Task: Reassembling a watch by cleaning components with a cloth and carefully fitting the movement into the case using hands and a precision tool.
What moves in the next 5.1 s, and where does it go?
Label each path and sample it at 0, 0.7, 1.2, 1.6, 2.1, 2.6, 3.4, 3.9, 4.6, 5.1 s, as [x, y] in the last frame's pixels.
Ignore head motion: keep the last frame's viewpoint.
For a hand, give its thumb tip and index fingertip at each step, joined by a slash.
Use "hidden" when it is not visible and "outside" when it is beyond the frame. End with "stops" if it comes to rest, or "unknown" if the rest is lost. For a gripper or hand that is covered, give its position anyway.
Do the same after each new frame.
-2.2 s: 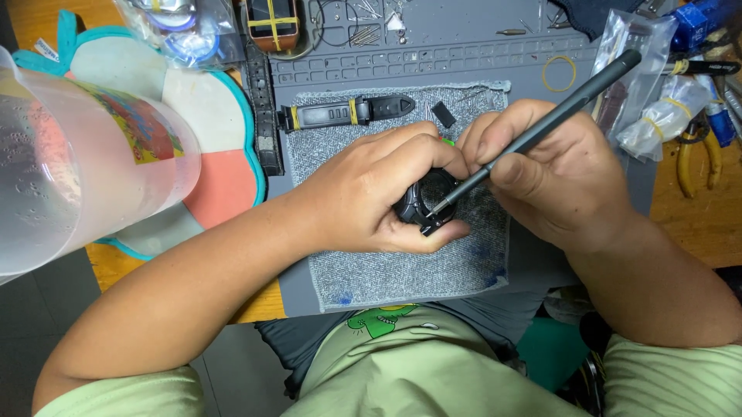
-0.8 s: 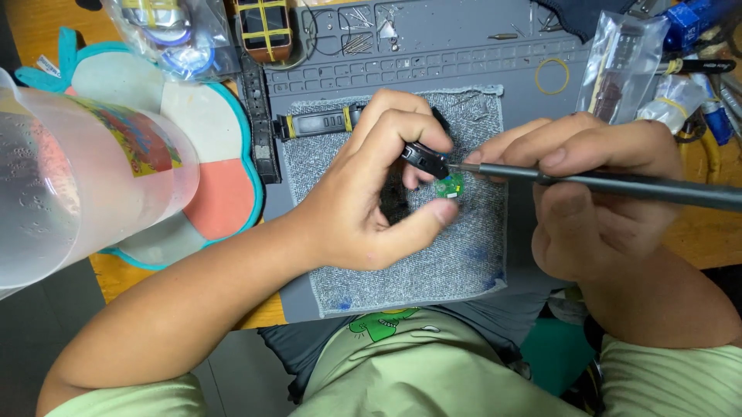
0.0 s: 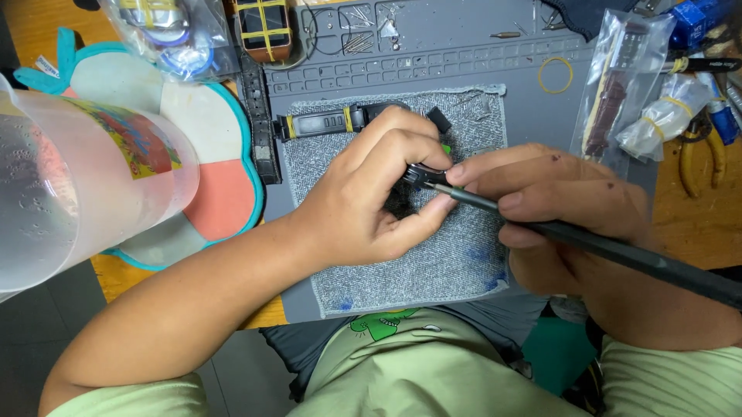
black watch case: [422, 176] [415, 182] [416, 183] [419, 186] [418, 189] [419, 189] [412, 182] [395, 180] [408, 176] [442, 158]
dark gray precision screwdriver: [589, 243] [582, 244] [581, 250] [586, 250] [589, 253] [603, 269] [568, 301] [482, 299] [547, 205] [518, 195]
left hand: [449, 194]/[444, 162] [447, 187]/[433, 168] [434, 181]/[434, 167] [427, 183]/[437, 168] [428, 187]/[438, 176] [439, 185]/[444, 166] [445, 189]/[436, 162] [431, 174]/[421, 157] [455, 187]/[446, 113] [441, 217]/[441, 85]
right hand: [511, 237]/[507, 207] [500, 230]/[498, 202] [494, 230]/[500, 202] [489, 232]/[497, 202] [481, 228]/[487, 203] [523, 255]/[529, 222] [491, 279]/[487, 242] [442, 256]/[444, 252] [480, 210]/[490, 194] [455, 204]/[476, 194]

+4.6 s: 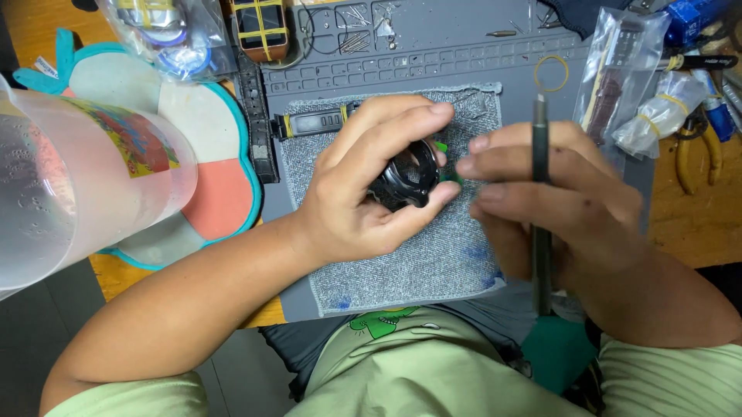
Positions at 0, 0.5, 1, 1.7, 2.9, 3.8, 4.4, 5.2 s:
black watch case: [405, 175] [438, 157] [442, 165] [443, 170] [448, 178] [425, 143] [419, 134] [425, 138]
dark gray precision screwdriver: [541, 203] [513, 193] [521, 202] [512, 195] [504, 197] [550, 246] [487, 257] [494, 264]
left hand: [452, 185]/[441, 112] [437, 215]/[436, 84] [442, 214]/[459, 117] [450, 222]/[461, 125] [448, 226]/[467, 144] [438, 175]/[435, 107] [428, 160]/[420, 99] [439, 169]/[430, 99]
right hand: [475, 208]/[485, 192] [451, 203]/[471, 192] [472, 208]/[475, 202] [469, 212]/[473, 192] [468, 219]/[474, 191] [492, 237]/[481, 196] [455, 224]/[457, 202] [463, 239]/[463, 214]

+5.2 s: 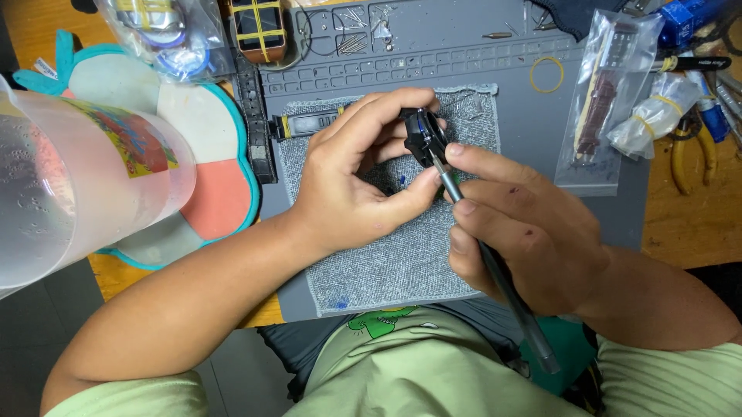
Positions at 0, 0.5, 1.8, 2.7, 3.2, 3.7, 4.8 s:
black watch case: [424, 137] [438, 144] [405, 148] [441, 161] [449, 170] [451, 176] [407, 96]
dark gray precision screwdriver: [493, 262] [540, 156] [507, 173] [513, 195] [511, 207] [508, 212] [530, 194]
black notched bezel ring: hidden [447, 144] [406, 145] [450, 159] [455, 170] [458, 176] [502, 142]
left hand: [438, 168]/[430, 98] [440, 189]/[436, 101] [372, 126]/[458, 118] [442, 203]/[463, 115] [449, 226]/[460, 124] [453, 223]/[465, 131] [412, 141]/[407, 46]
right hand: [462, 237]/[463, 212] [469, 171]/[493, 127] [452, 192]/[471, 158] [458, 200]/[472, 173] [462, 204]/[460, 173] [463, 204]/[456, 181] [479, 181]/[493, 162]

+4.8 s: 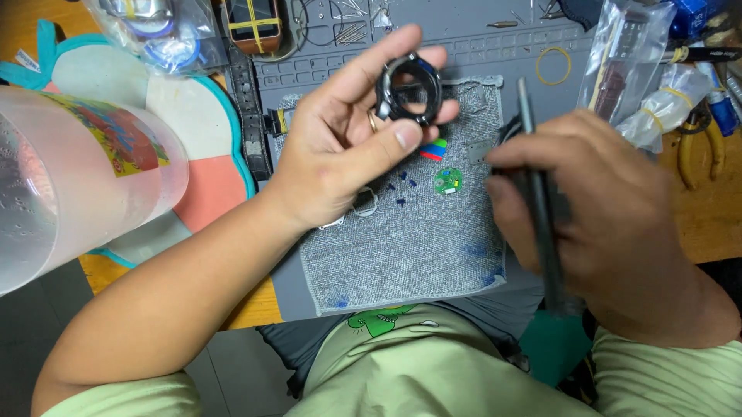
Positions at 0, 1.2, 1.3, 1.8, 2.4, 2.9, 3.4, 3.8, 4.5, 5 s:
black watch case: [409, 90] [374, 92] [377, 98] [386, 152] stops
dark gray precision screwdriver: [539, 195] [411, 190] [415, 188] [411, 162] [523, 114] [525, 131] [573, 61] [537, 103] stops
black notched bezel ring: [509, 139] [441, 219] stops
clear round watch glass: hidden hidden hidden hidden [471, 105] [435, 134] [418, 125] [426, 127] [425, 124] [424, 119]
dark navy cleaning cloth: [582, 10] [582, 10] [582, 10] [582, 10] [582, 10] [582, 10] [582, 10] [582, 10] [582, 10] outside
left hand: [415, 138]/[410, 37] [410, 136]/[335, 16] [414, 138]/[339, 14] [426, 174]/[402, 70] [415, 176]/[412, 108] [443, 154]/[448, 101] [421, 143]/[423, 103] [436, 152]/[426, 108] [426, 146]/[429, 102] [428, 143]/[427, 97]
right hand: [485, 180]/[500, 160] [414, 138]/[427, 140] [432, 142]/[435, 146] [437, 151]/[419, 144] [470, 102]/[503, 68] [453, 129]/[488, 93] [595, 42]/[542, 53] [555, 85]/[507, 91] outside [552, 11]/outside

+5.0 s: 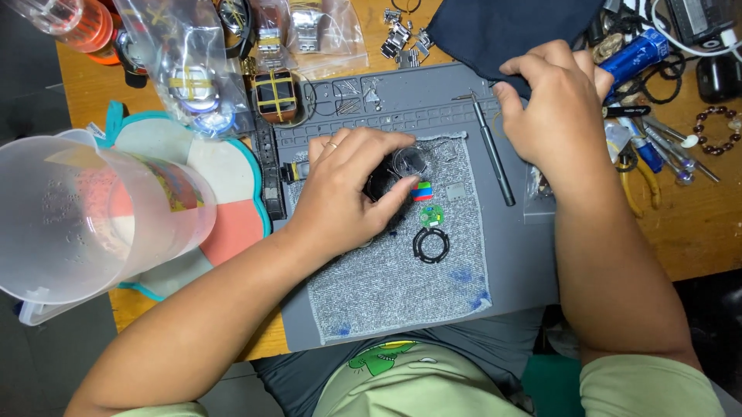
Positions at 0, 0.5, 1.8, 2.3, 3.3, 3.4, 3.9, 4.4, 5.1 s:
clear round watch glass: [410, 162] [420, 161] hidden [459, 149] [425, 173] [426, 172] [426, 174] [422, 168] [440, 173]
dark navy cleaning cloth: [512, 30] [472, 90] [429, 129] [426, 127] [416, 125] [419, 125] [417, 126] [420, 128] [424, 136]
left hand: [414, 180]/[411, 147] [425, 173]/[424, 146] [421, 176]/[431, 138] [413, 166]/[417, 150] [419, 184]/[421, 181] [421, 185]/[419, 182] [420, 184]/[420, 181] [416, 178]/[411, 176] [411, 182]/[418, 175]
right hand: [500, 87]/[502, 73] [495, 116]/[495, 120] [449, 142]/[447, 130] [460, 151]/[454, 127] [436, 178]/[450, 165] [438, 175]/[449, 174] [445, 166]/[446, 184] [443, 166]/[453, 168] [430, 184]/[448, 169]

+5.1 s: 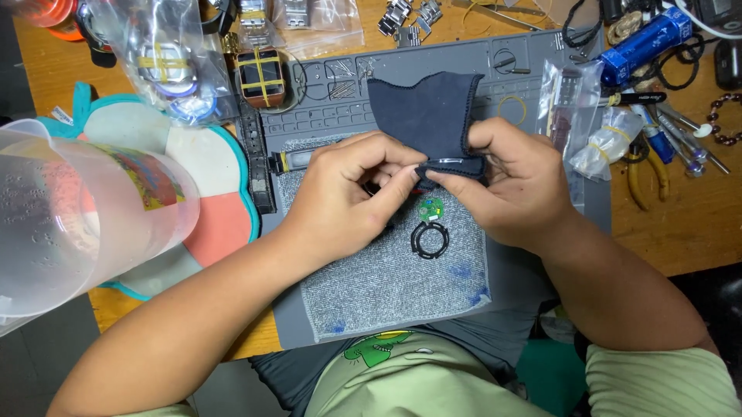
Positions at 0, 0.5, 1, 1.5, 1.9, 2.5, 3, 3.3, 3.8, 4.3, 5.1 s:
black watch case: [381, 173] [381, 173] [381, 173] [381, 173] [379, 175] [386, 168] [412, 154] [414, 154] [415, 157] [421, 161] [420, 170]
clear round watch glass: [445, 162] [435, 145] [394, 137] [409, 157] [418, 158] [417, 161] [419, 158] [419, 157] [418, 158] [426, 164] [421, 174]
dark navy cleaning cloth: [429, 120] [436, 108] [551, 34] [569, 45] stops
left hand: [413, 172]/[421, 165] [413, 158]/[414, 158] [381, 135]/[380, 147] [397, 162]/[394, 174] [389, 217]/[351, 163] [391, 203]/[369, 159] [412, 191]/[413, 130] [412, 192]/[414, 129] [417, 190]/[417, 130] [425, 193]/[424, 137] [423, 182]/[424, 152]
right hand: [434, 174]/[454, 157] [464, 139]/[474, 128] [546, 61]/outside [413, 177]/[420, 159] [414, 172]/[422, 151] [412, 176]/[422, 154] [416, 178]/[426, 147] [419, 179]/[425, 142] [428, 179]/[424, 158] [429, 177]/[434, 132] [436, 175]/[432, 144]

